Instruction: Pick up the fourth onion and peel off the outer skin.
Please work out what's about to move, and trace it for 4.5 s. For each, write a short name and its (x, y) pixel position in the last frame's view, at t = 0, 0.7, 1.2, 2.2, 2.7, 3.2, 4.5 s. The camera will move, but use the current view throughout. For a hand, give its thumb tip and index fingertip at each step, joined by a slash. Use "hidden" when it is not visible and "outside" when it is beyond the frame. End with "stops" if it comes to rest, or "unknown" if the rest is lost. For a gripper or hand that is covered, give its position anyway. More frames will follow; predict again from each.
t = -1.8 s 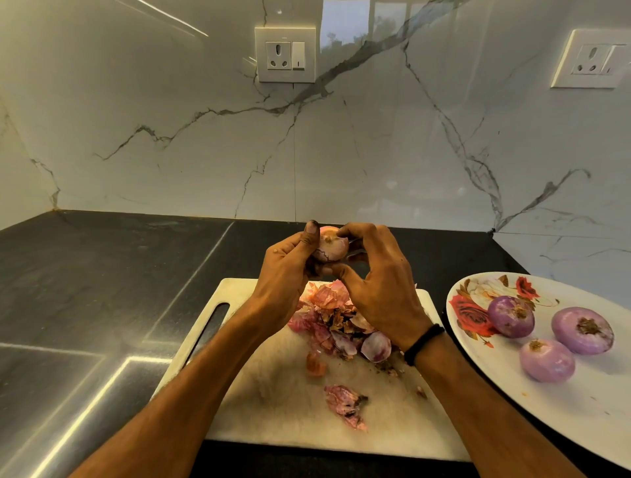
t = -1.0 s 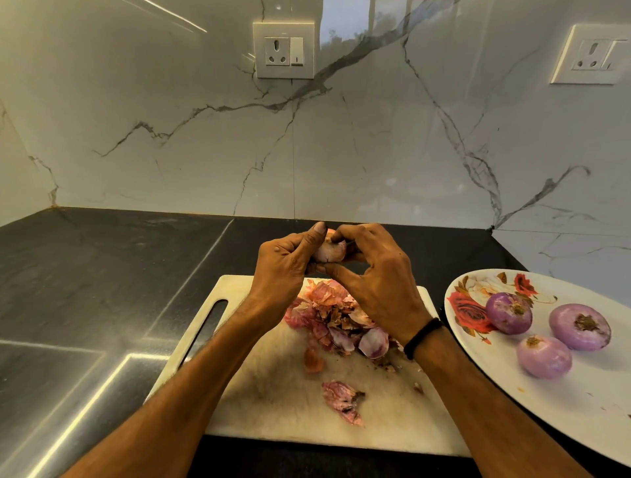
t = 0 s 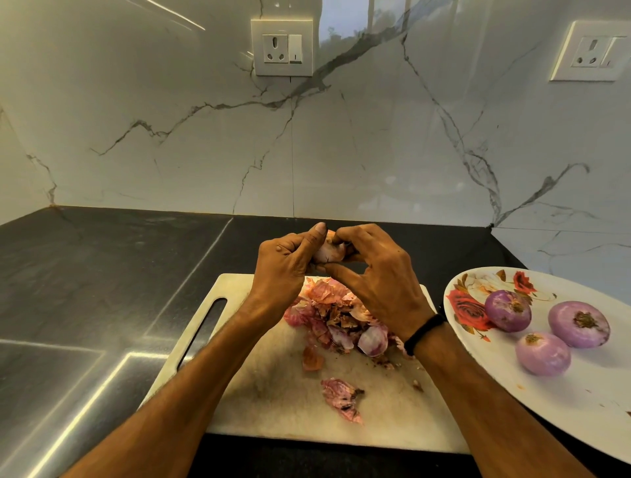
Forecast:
left hand: (318, 233)/(328, 238) (320, 229)/(329, 233) (310, 226)/(323, 238) (305, 221)/(315, 225) (311, 228)/(328, 227) (314, 228)/(331, 229) (318, 232)/(332, 230)
right hand: (324, 266)/(334, 236) (325, 262)/(342, 240) (333, 256)/(338, 246) (325, 264)/(333, 221) (325, 258)/(346, 234) stops

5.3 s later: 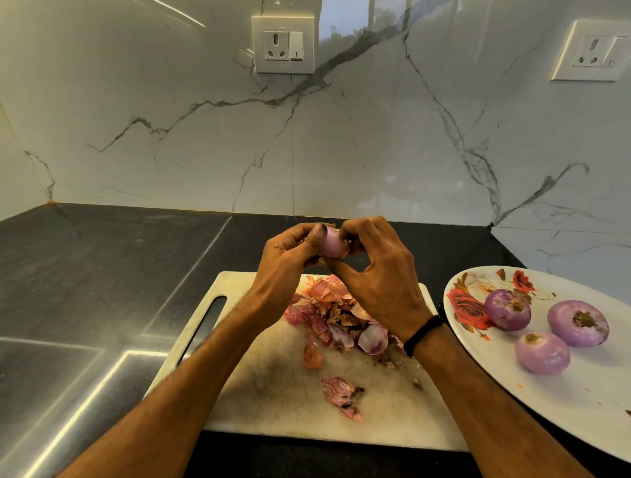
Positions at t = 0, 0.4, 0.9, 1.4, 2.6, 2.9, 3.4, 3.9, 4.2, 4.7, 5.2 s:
small red onion: (333, 242) (331, 242) (330, 241) (331, 239) (321, 234) (326, 236) (329, 239) (328, 237) (327, 237) (326, 235) (319, 234)
left hand: (318, 230)/(331, 227) (317, 230)/(331, 228) (317, 230)/(330, 227) (315, 229)/(329, 227) (304, 221)/(321, 225) (312, 221)/(326, 229) (315, 222)/(328, 233) (313, 220)/(326, 232) (314, 220)/(325, 232) (309, 219)/(324, 231) (305, 219)/(309, 220)
right hand: (323, 258)/(342, 231) (326, 257)/(344, 239) (326, 258)/(342, 238) (328, 257)/(340, 234) (342, 247)/(343, 236) (326, 260)/(343, 226) (332, 255)/(341, 229) (334, 253)/(342, 231) (333, 252)/(340, 224) (333, 252)/(343, 243) (339, 245)/(348, 218)

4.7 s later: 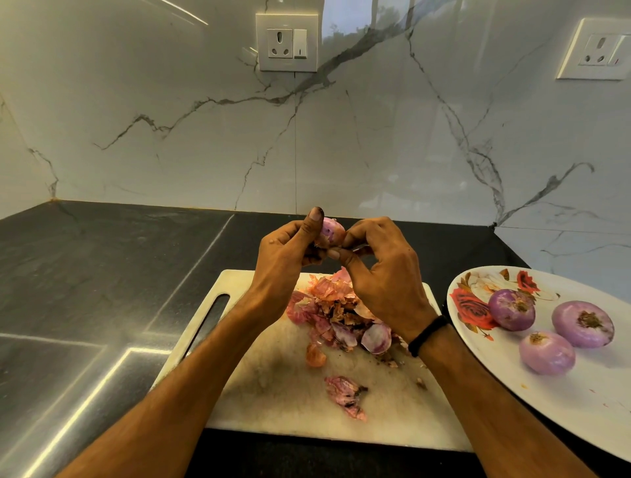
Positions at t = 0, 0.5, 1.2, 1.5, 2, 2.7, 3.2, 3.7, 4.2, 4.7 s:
small red onion: (329, 234) (323, 233) (331, 241) (334, 241) (347, 232) (348, 237) (345, 238) (346, 239) (347, 241) (344, 246)
left hand: (313, 218)/(328, 230) (309, 217)/(313, 219) (321, 215)/(312, 216) (312, 214)/(316, 218) (334, 234)/(334, 216) (337, 236)/(339, 218) (331, 234)/(335, 224) (345, 242)/(344, 228) (339, 241)/(344, 226) (334, 244)/(345, 229)
right hand: (336, 251)/(346, 242) (343, 244)/(352, 216) (331, 258)/(343, 209) (327, 259)/(339, 220) (354, 240)/(351, 214) (358, 237)/(353, 217) (357, 234)/(348, 224) (363, 228)/(345, 229) (368, 225)/(349, 231) (360, 229)/(351, 239)

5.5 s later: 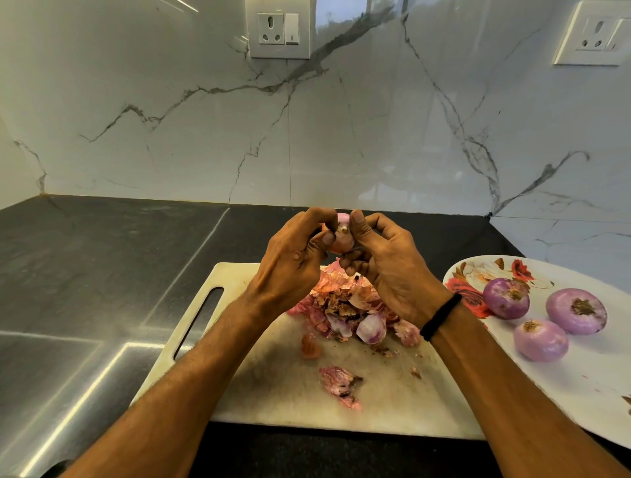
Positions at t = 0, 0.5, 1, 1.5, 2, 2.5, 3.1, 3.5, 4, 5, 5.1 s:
left hand: (327, 233)/(337, 220) (318, 242)/(342, 223) (335, 235)/(339, 214) (325, 233)/(335, 220) (343, 236)/(339, 211) (346, 241)/(336, 215) (345, 238)/(343, 212) (345, 241)/(346, 217) (344, 236)/(342, 215) stops

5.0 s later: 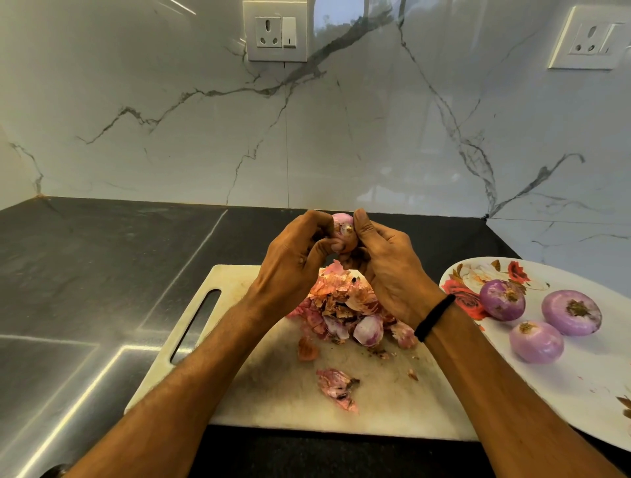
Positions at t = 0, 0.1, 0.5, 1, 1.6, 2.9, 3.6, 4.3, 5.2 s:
left hand: (335, 238)/(334, 228) (337, 239)/(334, 220) (332, 235)/(328, 225) (313, 220)/(317, 213) (311, 225)/(314, 217) (337, 235)/(334, 209) (341, 235)/(335, 221) (339, 234)/(331, 211) (332, 230)/(329, 207)
right hand: (360, 215)/(337, 222) (361, 216)/(337, 225) (361, 213)/(338, 222) (352, 219)/(339, 218) (337, 233)/(337, 221) (364, 216)/(340, 213) (365, 219)/(338, 214) (365, 217)/(338, 215) (361, 214)/(345, 208)

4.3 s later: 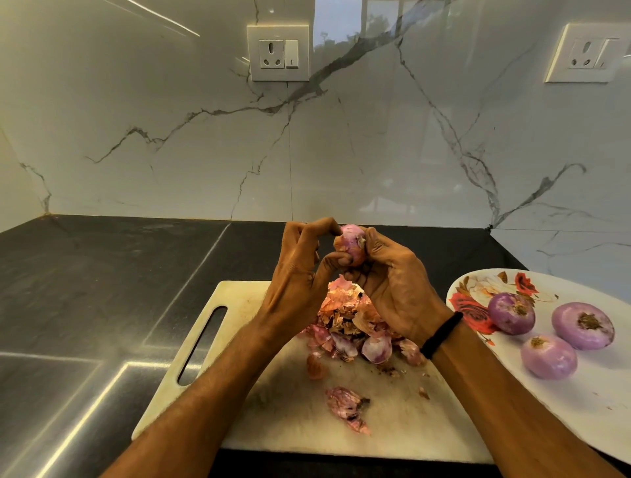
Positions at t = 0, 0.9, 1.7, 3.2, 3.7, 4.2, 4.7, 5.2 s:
left hand: (345, 250)/(337, 228) (338, 246)/(334, 223) (315, 238)/(315, 236) (336, 244)/(333, 225) (340, 245)/(339, 228) (344, 245)/(338, 228) (339, 248)/(339, 233) (342, 250)/(344, 235)
right hand: (370, 232)/(343, 231) (366, 230)/(350, 223) (370, 232)/(354, 227) (370, 237)/(351, 229) (371, 229)/(340, 236) (372, 227)/(339, 234) (371, 229)/(338, 241) (370, 229)/(338, 245)

